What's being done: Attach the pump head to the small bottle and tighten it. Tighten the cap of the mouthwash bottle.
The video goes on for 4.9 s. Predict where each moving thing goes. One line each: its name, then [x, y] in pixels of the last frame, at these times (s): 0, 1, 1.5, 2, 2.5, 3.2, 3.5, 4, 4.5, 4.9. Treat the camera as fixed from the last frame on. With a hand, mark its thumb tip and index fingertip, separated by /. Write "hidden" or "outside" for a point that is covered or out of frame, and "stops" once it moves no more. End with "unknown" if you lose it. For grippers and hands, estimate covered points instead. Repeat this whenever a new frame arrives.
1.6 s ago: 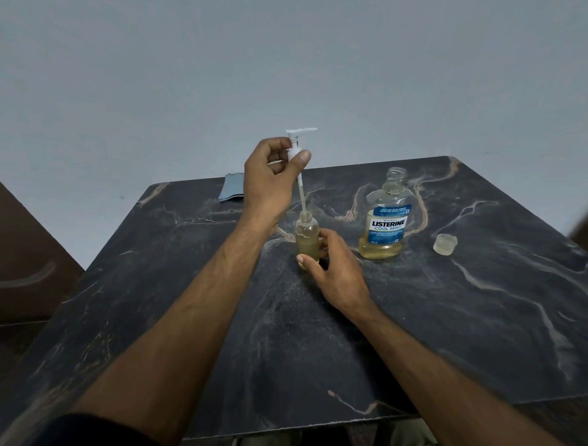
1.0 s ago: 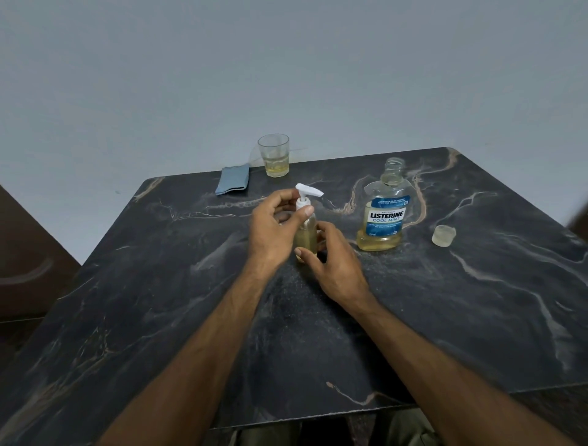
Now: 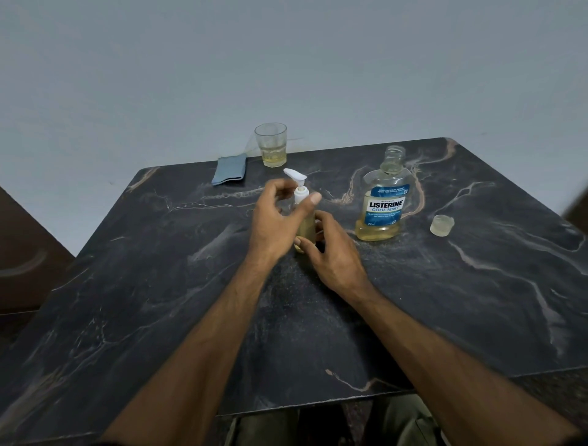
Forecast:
Listerine mouthwash bottle: [384, 201] [384, 201] [384, 201] [384, 201] [384, 201] [384, 201] [384, 201] [383, 201] [393, 208] [396, 209]
translucent mouthwash cap: [442, 225] [442, 225] [442, 225] [442, 225] [442, 225] [442, 225] [442, 225] [447, 222] [455, 171] [418, 146]
left hand: [315, 193]/[299, 184] [308, 190]/[303, 188] [315, 193]/[303, 189] [309, 194]/[304, 189] [305, 200]/[304, 190] [350, 241]/[342, 217] [377, 239]/[349, 204] [389, 225]/[368, 203] [396, 234]/[379, 210] [401, 235]/[386, 212]
right hand: [296, 238]/[309, 213] [295, 237]/[309, 213] [290, 243]/[305, 225] [292, 239]/[303, 225] [291, 241]/[303, 219] [362, 241]/[365, 240] [429, 225]/[434, 217] [439, 223]/[450, 202] [439, 177]/[461, 154] [415, 153]/[405, 129]

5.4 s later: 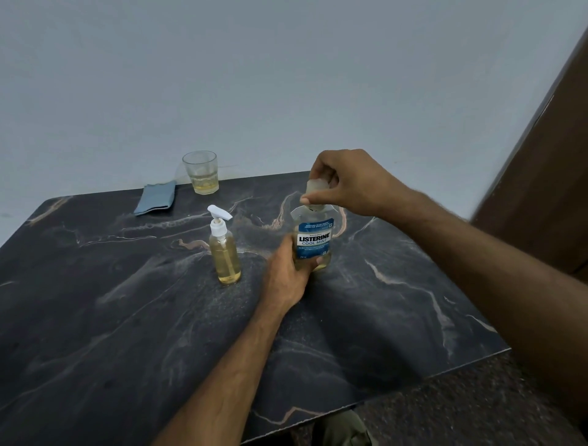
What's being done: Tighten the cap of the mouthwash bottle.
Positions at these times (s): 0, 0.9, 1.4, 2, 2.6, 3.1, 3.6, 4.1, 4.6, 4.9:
Listerine mouthwash bottle: [313, 235] [313, 234] [313, 235] [313, 236] [312, 236] [312, 238] [313, 237] [314, 238] [321, 235] [354, 226]
translucent mouthwash cap: [317, 190] [316, 193] [317, 192] [317, 191] [315, 192] [315, 194] [318, 193] [318, 196] [326, 195] [361, 188]
left hand: [322, 257]/[308, 236] [321, 257]/[306, 237] [321, 256]/[307, 236] [321, 257]/[306, 236] [321, 258]/[307, 235] [321, 259]/[307, 236] [322, 257]/[307, 237] [317, 261]/[306, 237] [294, 258]/[296, 238] [299, 260]/[301, 239]
right hand: [300, 200]/[312, 180] [309, 188]/[306, 161] [306, 195]/[306, 175] [302, 196]/[308, 184] [299, 197]/[304, 189] [300, 198]/[303, 195] [304, 192]/[306, 195] [301, 233]/[311, 206] [308, 256]/[325, 234] [335, 242]/[359, 227]

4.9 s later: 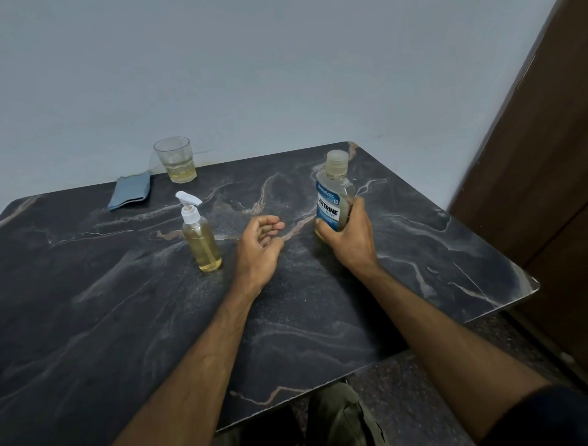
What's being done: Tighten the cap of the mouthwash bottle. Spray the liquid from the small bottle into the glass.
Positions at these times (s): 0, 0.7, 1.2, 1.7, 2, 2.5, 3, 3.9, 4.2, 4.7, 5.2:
white pump head: [189, 207] [189, 207] [189, 207] [189, 207] [189, 207] [189, 207] [189, 207] [218, 189] [219, 184] [226, 152] [216, 141]
small clear bottle: [202, 246] [202, 246] [202, 246] [202, 246] [202, 246] [202, 246] [202, 246] [209, 240] [213, 236] [229, 203] [223, 182]
Listerine mouthwash bottle: [334, 203] [360, 201] [373, 198] stops
translucent mouthwash cap: [337, 163] [367, 160] [381, 157] [381, 157] stops
left hand: [279, 241]/[280, 220] [279, 241]/[280, 221] [280, 242]/[281, 222] [284, 243]/[283, 224] [281, 253]/[279, 235] [203, 282]/[206, 266] [182, 258]/[176, 239] [224, 252]/[197, 231] [229, 258]/[209, 233] [185, 198]/[168, 183] [194, 160]/[157, 149]
right hand: [316, 221]/[339, 204] [342, 219]/[365, 202] [354, 216]/[377, 199] [356, 226]/[391, 208] [348, 245]/[369, 234] [244, 259]/[256, 247] [175, 240]/[204, 210] [192, 214]/[230, 163] [198, 208]/[218, 162] [213, 173]/[223, 134] [202, 161]/[210, 126]

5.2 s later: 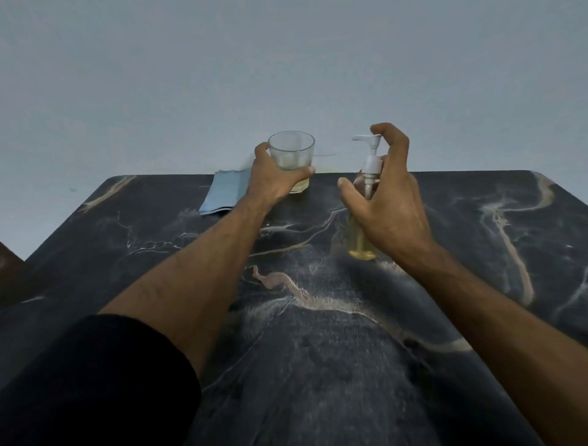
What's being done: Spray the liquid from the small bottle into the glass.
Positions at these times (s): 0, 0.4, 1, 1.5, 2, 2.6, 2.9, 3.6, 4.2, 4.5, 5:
white pump head: [371, 153] [374, 154] [360, 245] [350, 241] [386, 229] [386, 226] [394, 231] [401, 239] [418, 260] [421, 257] [424, 240]
small clear bottle: [365, 219] [376, 218] [390, 343] [380, 343] [405, 325] [402, 319] [410, 321] [387, 317] [400, 324] [402, 318] [404, 299]
clear drinking glass: [292, 161] [293, 165] [308, 256] [311, 258] [319, 254] [318, 253] [317, 253] [313, 254] stops
left hand: [315, 168]/[270, 144] [317, 169]/[279, 147] [358, 291]/[293, 224] [359, 294]/[298, 227] [360, 290]/[293, 226] [358, 288]/[291, 226] [358, 286]/[290, 226] [352, 285]/[287, 227] [347, 290]/[286, 228] [344, 293]/[287, 229] [340, 298]/[292, 245]
right hand: [342, 179]/[372, 128] [348, 179]/[380, 122] [338, 276]/[346, 217] [337, 258]/[337, 212] [372, 240]/[376, 206] [369, 236]/[375, 204] [380, 234]/[387, 214] [353, 263]/[382, 215] [372, 310]/[400, 257] [377, 323]/[411, 258] [382, 320]/[416, 270]

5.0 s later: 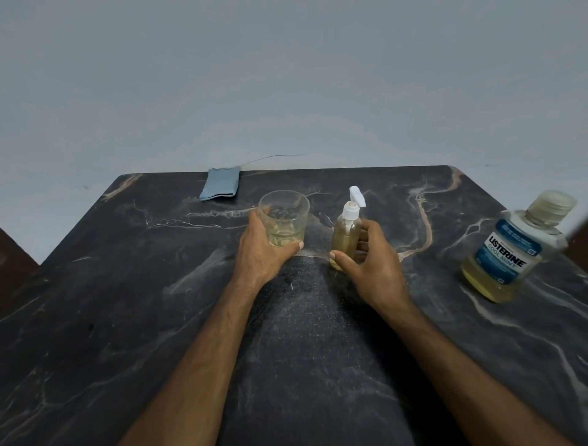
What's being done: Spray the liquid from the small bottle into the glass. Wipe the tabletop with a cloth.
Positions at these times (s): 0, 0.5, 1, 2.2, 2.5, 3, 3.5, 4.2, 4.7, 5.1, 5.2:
white pump head: [354, 202] [344, 177] [329, 151] [323, 131] stops
small clear bottle: [345, 242] [338, 214] [324, 185] [318, 164] stops
clear drinking glass: [284, 219] [281, 209] [272, 180] [269, 163] stops
left hand: [304, 245]/[271, 213] [301, 233]/[268, 205] [286, 199]/[260, 177] [282, 183]/[258, 168] [280, 183]/[258, 169] [279, 182]/[258, 170] [280, 181]/[258, 171] [278, 182]/[258, 171] [280, 197]/[251, 172] [333, 244]/[315, 214] [352, 258]/[336, 225]
right hand: [330, 254]/[350, 222] [324, 229]/[340, 204] [312, 202]/[326, 184] [308, 181]/[324, 166] [308, 181]/[321, 179] [307, 180]/[320, 177] [306, 179]/[320, 177] [307, 180]/[320, 179] [314, 190]/[335, 166] [364, 224]/[364, 216] [385, 236]/[384, 232]

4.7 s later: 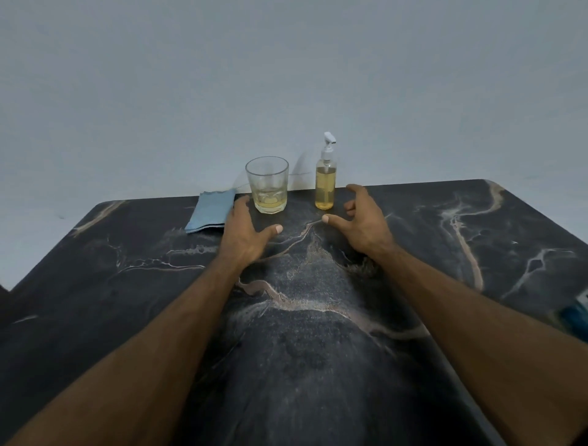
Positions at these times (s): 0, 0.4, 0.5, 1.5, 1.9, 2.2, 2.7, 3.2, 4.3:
Listerine mouthwash bottle: [575, 316] [575, 316] [575, 316] [524, 288] [487, 280] [469, 269] [421, 219] [394, 179] [385, 164]
translucent mouthwash cap: hidden outside outside [564, 227] [512, 221] [492, 212] [433, 171] [402, 137] [392, 125]
left hand: [281, 227]/[246, 196] [351, 297]/[325, 253] [379, 320]/[355, 271] [406, 353]/[378, 298] [369, 338]/[342, 287] [348, 318]/[324, 273] [323, 268]/[303, 233] [325, 262]/[306, 220] [324, 263]/[308, 227]
right hand: [323, 217]/[348, 186] [393, 270]/[392, 257] [426, 291]/[424, 283] [528, 331]/[554, 302] [455, 336]/[510, 295] [428, 311]/[487, 279] [385, 254]/[428, 227] [365, 208]/[401, 190] [359, 194]/[394, 178]

